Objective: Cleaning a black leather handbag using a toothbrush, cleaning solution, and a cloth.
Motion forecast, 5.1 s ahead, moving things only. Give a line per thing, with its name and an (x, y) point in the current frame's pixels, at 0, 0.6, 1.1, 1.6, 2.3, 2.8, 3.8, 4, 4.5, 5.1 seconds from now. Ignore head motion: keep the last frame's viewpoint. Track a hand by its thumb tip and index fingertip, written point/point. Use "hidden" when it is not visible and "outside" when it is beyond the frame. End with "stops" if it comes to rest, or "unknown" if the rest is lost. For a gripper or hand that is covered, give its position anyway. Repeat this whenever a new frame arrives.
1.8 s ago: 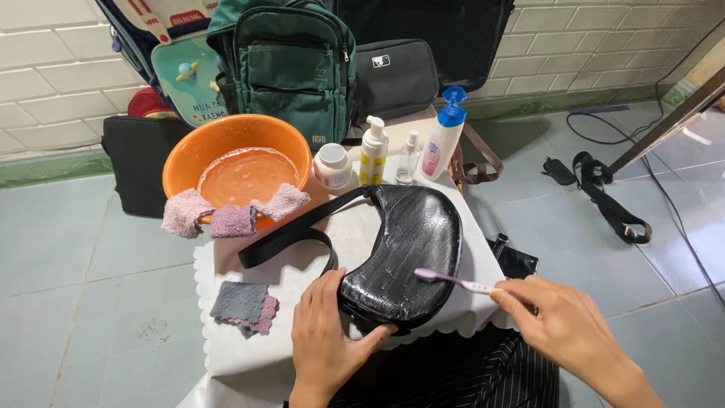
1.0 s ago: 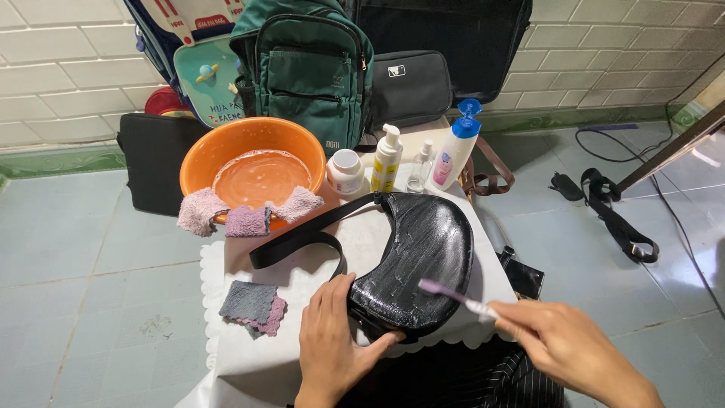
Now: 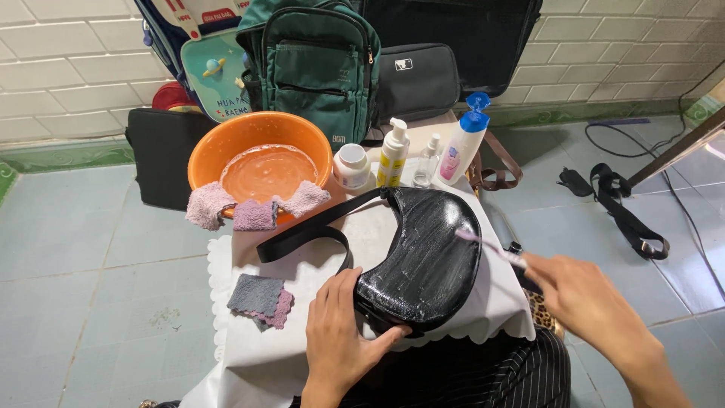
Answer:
purple and white toothbrush: (502, 253) (502, 246) (483, 280) (481, 294) (486, 259) (476, 276) (496, 237) (483, 295) (483, 272) (433, 314)
right hand: (528, 272)/(525, 261) (534, 269)/(525, 253) (515, 301)/(499, 281) (518, 315)/(501, 300) (526, 287)/(513, 276) (505, 297)/(491, 279) (519, 259)/(509, 240) (518, 315)/(497, 298) (510, 300)/(499, 277) (465, 347)/(447, 317)

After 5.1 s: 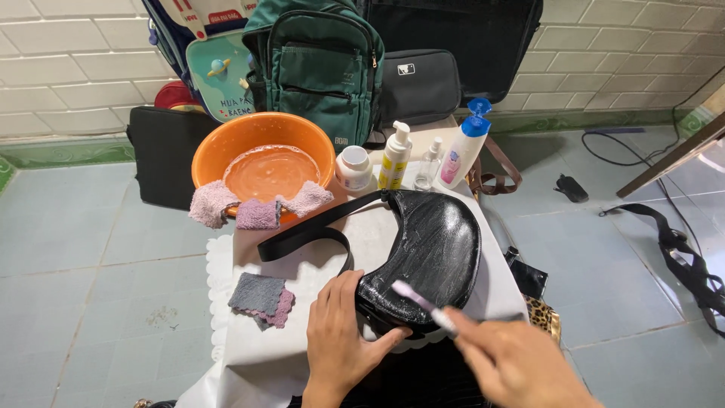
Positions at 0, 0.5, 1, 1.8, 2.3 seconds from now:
purple and white toothbrush: (435, 314) (417, 296) (417, 299) (430, 293) (408, 333)
right hand: (467, 347)/(449, 318) (439, 324)/(423, 290) (434, 331)/(424, 296) (442, 325)/(438, 295) (432, 354)/(420, 328)

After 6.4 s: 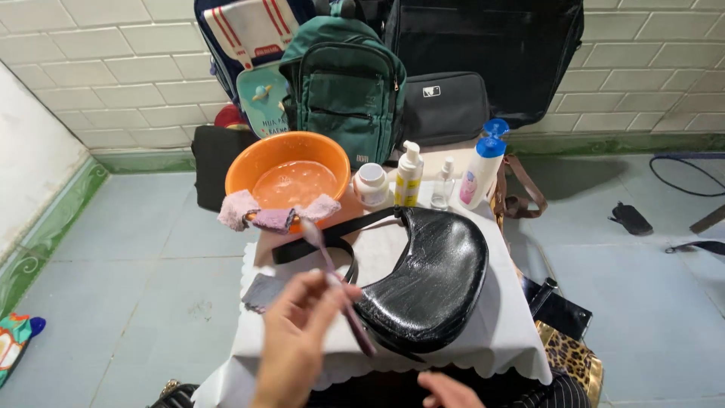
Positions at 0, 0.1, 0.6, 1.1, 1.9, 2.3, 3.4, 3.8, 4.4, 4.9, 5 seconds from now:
purple and white toothbrush: (336, 286) (408, 334) (500, 282) (488, 294) (494, 303) stops
black leather handbag: (435, 278) (435, 278) (435, 278) (435, 278) (435, 278) (435, 278) (434, 277) (435, 280) (426, 290) (433, 280) (433, 279)
mauve fluffy cloth: (274, 220) (274, 220) (274, 220) (273, 215) (394, 318) (416, 344) (519, 253) (488, 195) (425, 225) (417, 284) (410, 295)
left hand: (335, 294)/(338, 282) (407, 346)/(406, 333) (274, 282)/(265, 266) (266, 228)/(267, 208) (379, 308)/(383, 306) (400, 355)/(398, 307) (415, 226)/(413, 236) (418, 232)/(427, 248) (394, 192)/(430, 218) (399, 194)/(427, 218) (400, 195)/(426, 218)
right hand: (438, 388)/(430, 365) (428, 402)/(421, 358) (497, 298)/(507, 292) (489, 293)/(498, 281) (425, 344)/(435, 299) (431, 341)/(429, 318) (534, 259)/(516, 243) (492, 211)/(476, 189) (428, 253)/(412, 228) (420, 309)/(404, 286) (415, 319)/(398, 297)

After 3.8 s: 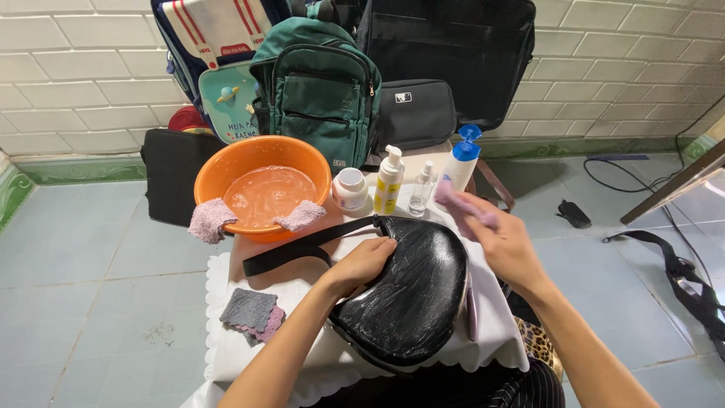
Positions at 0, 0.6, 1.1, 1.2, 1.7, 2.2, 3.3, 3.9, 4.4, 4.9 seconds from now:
black leather handbag: (413, 289) (405, 300) (412, 289) (412, 288) (411, 295) (408, 296) (415, 308) (415, 308) (415, 308) (415, 297)
mauve fluffy cloth: (462, 204) (401, 235) (399, 294) (394, 306) (433, 229) (428, 244) (408, 292) (391, 292) (395, 288) (356, 311)
left hand: (393, 242)/(401, 257) (367, 202)/(403, 227) (371, 204)/(399, 227) (373, 204)/(399, 227) (389, 221)/(399, 236) (395, 227)/(404, 240) (383, 222)/(399, 240) (370, 266)/(384, 266) (355, 304)/(348, 269) (335, 352)/(332, 288)
right hand: (466, 219)/(450, 199) (406, 263)/(389, 238) (403, 320)/(385, 297) (401, 330)/(381, 309) (428, 221)/(426, 210) (449, 258)/(431, 250) (436, 269)/(416, 260) (410, 335)/(396, 304) (407, 294)/(395, 275) (336, 359)/(335, 314)

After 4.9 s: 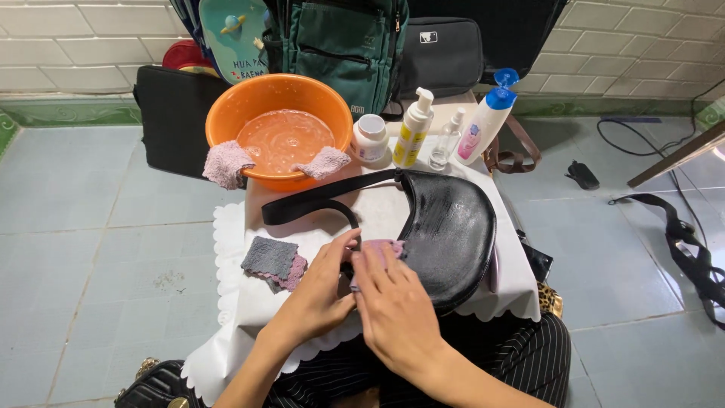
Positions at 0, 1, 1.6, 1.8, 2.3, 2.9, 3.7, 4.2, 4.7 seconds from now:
mauve fluffy cloth: (382, 252) (436, 286) (468, 274) (478, 249) (503, 216) (418, 328) (449, 264) (467, 211) (396, 173)
left hand: (357, 292)/(355, 229) (352, 285)/(361, 258) (343, 279)/(366, 261) (343, 276)/(367, 260) (402, 303)/(381, 247) (390, 308)/(372, 256) (397, 298)/(370, 255) stops
right hand: (361, 297)/(360, 254) (454, 338)/(436, 312) (495, 325)/(479, 299) (508, 289)/(499, 269) (505, 242)/(508, 217) (429, 344)/(423, 320) (463, 276)/(459, 249) (473, 235)/(459, 220) (409, 186)/(397, 181)

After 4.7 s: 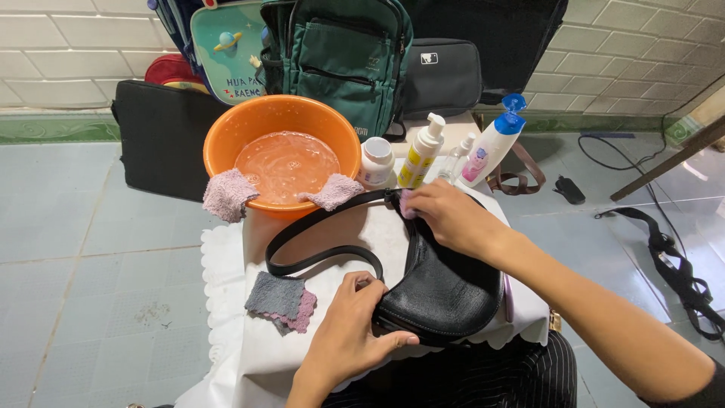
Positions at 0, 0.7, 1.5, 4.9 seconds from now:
mauve fluffy cloth: (408, 204) (479, 282) (427, 329) (268, 172)
left hand: (416, 343)/(381, 296) (417, 343)/(383, 295) (428, 358)/(410, 304) (268, 159)/(269, 154)
right hand: (421, 218)/(408, 212) (495, 305)/(478, 286) (451, 328)/(430, 313) unknown

